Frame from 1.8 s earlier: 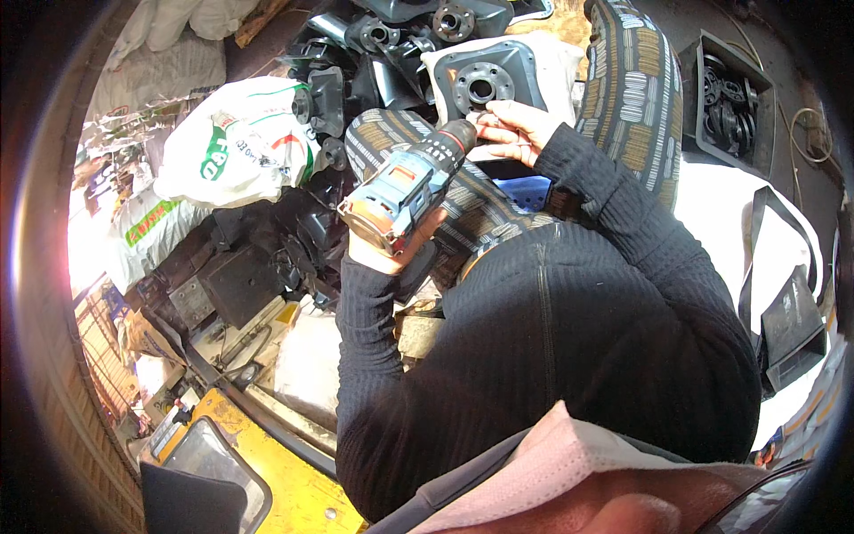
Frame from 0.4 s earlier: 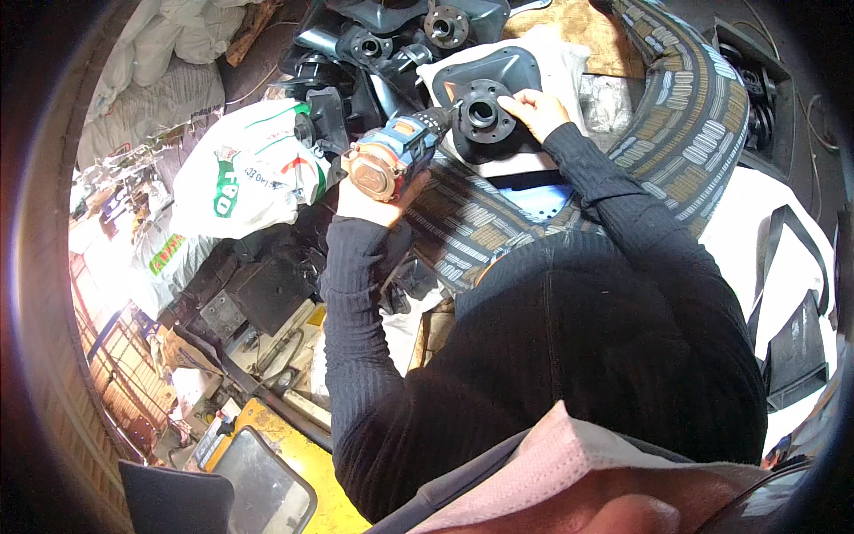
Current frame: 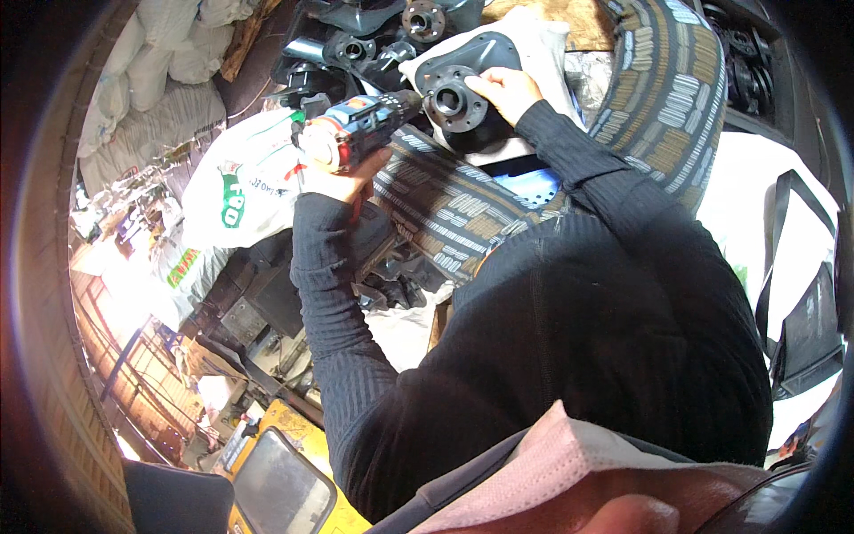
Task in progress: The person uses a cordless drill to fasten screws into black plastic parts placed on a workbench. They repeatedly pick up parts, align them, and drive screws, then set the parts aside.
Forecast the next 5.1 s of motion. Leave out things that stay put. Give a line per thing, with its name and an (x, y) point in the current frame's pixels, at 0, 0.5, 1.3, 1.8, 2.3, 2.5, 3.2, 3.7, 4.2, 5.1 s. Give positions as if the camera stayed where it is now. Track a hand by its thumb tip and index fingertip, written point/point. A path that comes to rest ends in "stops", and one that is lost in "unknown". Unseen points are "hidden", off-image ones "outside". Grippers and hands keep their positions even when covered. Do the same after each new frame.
blue and red cordless drill: (355, 129) (356, 125) (376, 122) (386, 129) (437, 208) (444, 210) (416, 215) (427, 226) (394, 192) (411, 171)
left hand: (386, 153)/(369, 121) (383, 152)/(370, 127) (390, 153)/(385, 122) (402, 156)/(391, 123) (467, 236)/(452, 203) (474, 238)/(457, 205) (445, 237)/(430, 211) (447, 239)/(426, 198) (420, 214)/(407, 185) (421, 194)/(411, 148)
right hand: (467, 84)/(479, 91) (464, 83)/(477, 94) (475, 92)/(493, 96) (478, 92)/(496, 95) (538, 65)/(489, 77) (530, 67)/(479, 81) (487, 111)/(475, 116) (476, 122)/(468, 133) (502, 91)/(506, 92) (490, 110)/(500, 115)

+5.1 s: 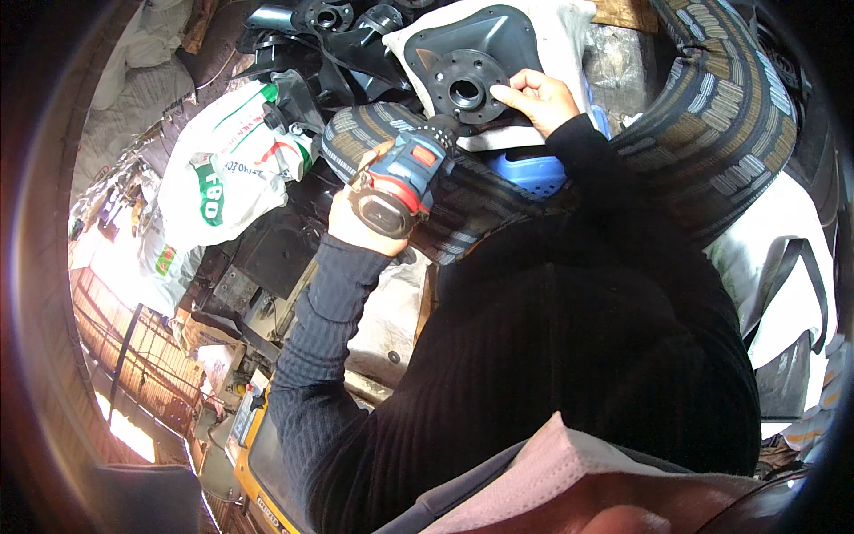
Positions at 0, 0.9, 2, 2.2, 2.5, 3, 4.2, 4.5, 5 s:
blue and red cordless drill: (403, 176) (440, 231) (411, 243) (408, 242) (435, 244) (408, 175) (435, 183) (444, 188) (440, 213)
black plastic horn with flange: (471, 73) (485, 90) (486, 83) (486, 83) (486, 83) (482, 68) (489, 71) (483, 61) (483, 61)
left hand: (416, 201)/(403, 150) (469, 256)/(461, 227) (443, 270)/(432, 242) (442, 269)/(426, 243) (448, 262)/(443, 236) (429, 213)/(409, 169) (444, 216)/(426, 177) (450, 219)/(433, 187) (457, 237)/(431, 204)
right hand: (494, 93)/(505, 97) (538, 83)/(482, 95) (511, 109)/(484, 119) (504, 125)/(487, 124) (507, 129)/(492, 126) (492, 71)/(497, 53) (496, 80)/(509, 45) unknown

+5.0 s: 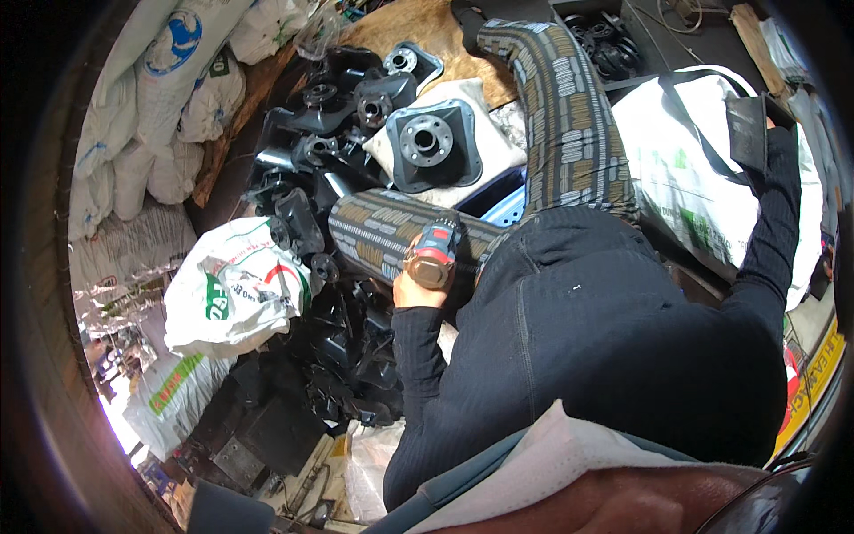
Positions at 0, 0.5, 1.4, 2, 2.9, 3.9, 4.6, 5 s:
blue and red cordless drill: (435, 251) (426, 248) (401, 241) (428, 256) (388, 185) (438, 205) (473, 280) (473, 280)
black plastic horn with flange: (432, 144) (432, 144) (432, 144) (432, 144) (433, 140) (431, 142) (293, 163) (335, 196)
left hand: (455, 267)/(425, 249) (448, 266)/(427, 241) (440, 258)/(428, 238) (463, 250)/(454, 214) (403, 195)/(382, 160) (451, 207)/(415, 176) (486, 361)/(474, 367) (517, 361)/(517, 378)
right hand: (759, 129)/(758, 126) (756, 74)/(749, 49) (486, 138)/(441, 115) (504, 149)/(449, 153) (442, 147)/(431, 126) (442, 144)/(432, 127) (307, 124)/(302, 115) (350, 99)/(337, 105)

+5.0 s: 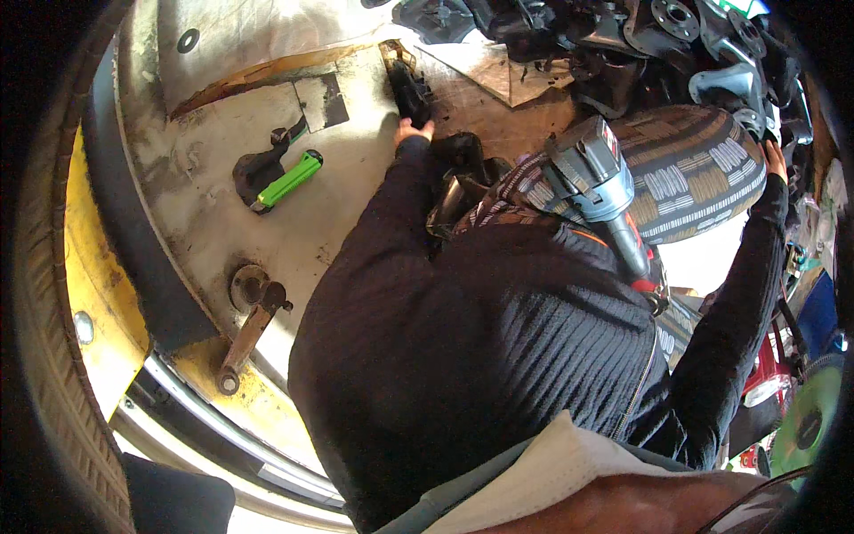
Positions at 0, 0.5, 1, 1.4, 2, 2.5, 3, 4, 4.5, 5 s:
blue and red cordless drill: (604, 200) (604, 200) (604, 200) (604, 200) (604, 200) (604, 200) (604, 200) (604, 200) (604, 200) (650, 195)
black plastic horn: (411, 91) (458, 4) (721, 206) (691, 188) (700, 204) (704, 210) (708, 210) (706, 207) stops
round black flange ring with holes: hidden hidden hidden hidden (713, 203) (716, 207) (719, 207) (718, 204) (727, 238) (727, 238)
handful of small metal screws: hidden hidden hidden hidden hidden hidden hidden hidden (731, 432) (724, 252)
left hand: (433, 124)/(405, 117) outside (749, 171)/(748, 164) (737, 158)/(744, 157) (725, 209)/(728, 180) (728, 220)/(730, 188) (731, 220)/(727, 194) (729, 218)/(730, 188) (736, 226)/(749, 217) (634, 191)/(677, 182)
right hand: (762, 150)/(765, 136) (777, 375)/(783, 371) (660, 336)/(659, 340) (665, 334)/(664, 339) (730, 305)/(747, 309) (560, 456)/(567, 452) (558, 419)/(565, 416) (573, 445)/(562, 445) (744, 438)/(732, 437) (739, 257)/(747, 242)

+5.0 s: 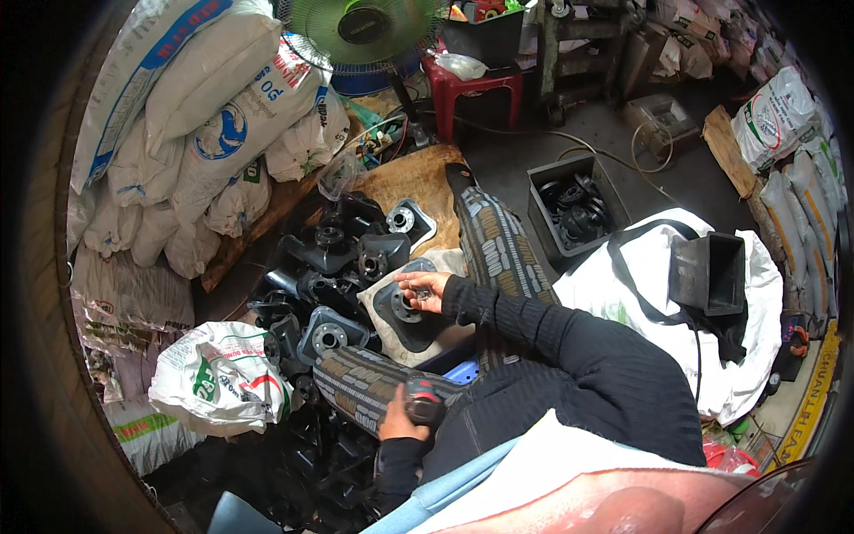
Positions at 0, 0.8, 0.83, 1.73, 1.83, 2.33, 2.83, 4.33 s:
blue and red cordless drill: (423, 398) (366, 370) (365, 370) (383, 384) (390, 386) (362, 376) (349, 360) (348, 330)
handful of small metal screws: (420, 292) (426, 312) (425, 314) (427, 325) (427, 327) (433, 321) (439, 316) hidden
left hand: (423, 419)/(399, 388) (392, 388)/(384, 383) (391, 388)/(383, 383) (401, 394)/(375, 367) (403, 399)/(371, 365) (387, 388)/(374, 369) (373, 379)/(369, 379) (363, 358)/(339, 328)
right hand: (409, 279)/(395, 277) (411, 295)/(393, 308) (409, 297)/(394, 310) (407, 309)/(395, 317) (407, 311)/(395, 319) (414, 301)/(404, 315) (420, 301)/(410, 312) (411, 295)/(421, 300)

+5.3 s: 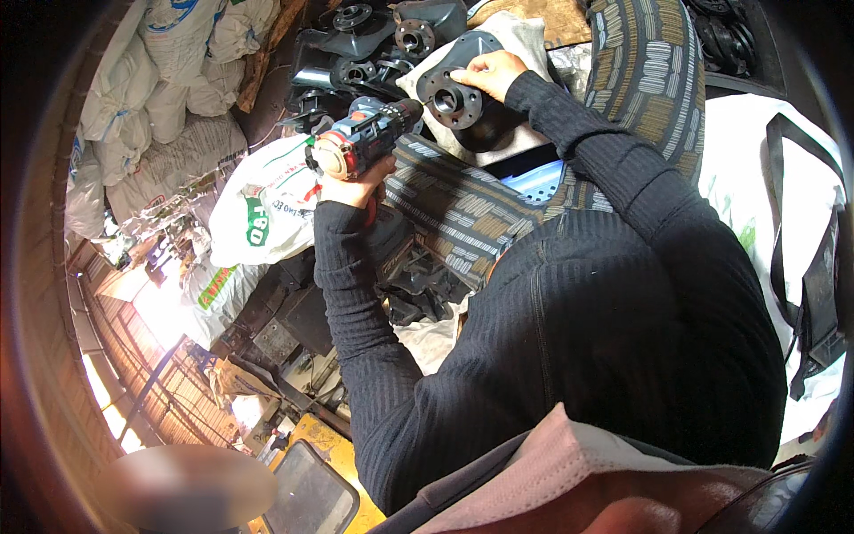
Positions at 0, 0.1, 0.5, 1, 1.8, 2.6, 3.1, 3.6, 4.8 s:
blue and red cordless drill: (363, 138) (360, 138) (363, 133) (381, 135) (402, 175) (401, 200) (409, 219) (386, 159) (409, 113)
black plastic horn: (466, 92) (465, 93) (468, 89) (466, 86) (460, 82) (460, 82) (460, 82) (470, 88) (472, 75)
handful of small metal screws: hidden hidden hidden hidden (514, 91) (498, 120) (504, 128) hidden hidden
left hand: (390, 166)/(378, 142) (390, 165)/(378, 141) (392, 160)/(376, 138) (406, 162)/(375, 136) (429, 202)/(411, 181) (438, 222)/(422, 198) (435, 232)/(431, 211) (416, 188)/(397, 157) (412, 134)/(408, 106)
right hand: (452, 78)/(469, 81) (453, 77)/(469, 80) (452, 77)/(469, 79) (470, 85)/(489, 85) (500, 55)/(468, 71) (469, 98)/(442, 97) (474, 115)/(447, 108) (499, 75)/(493, 75) (478, 94)/(486, 95)

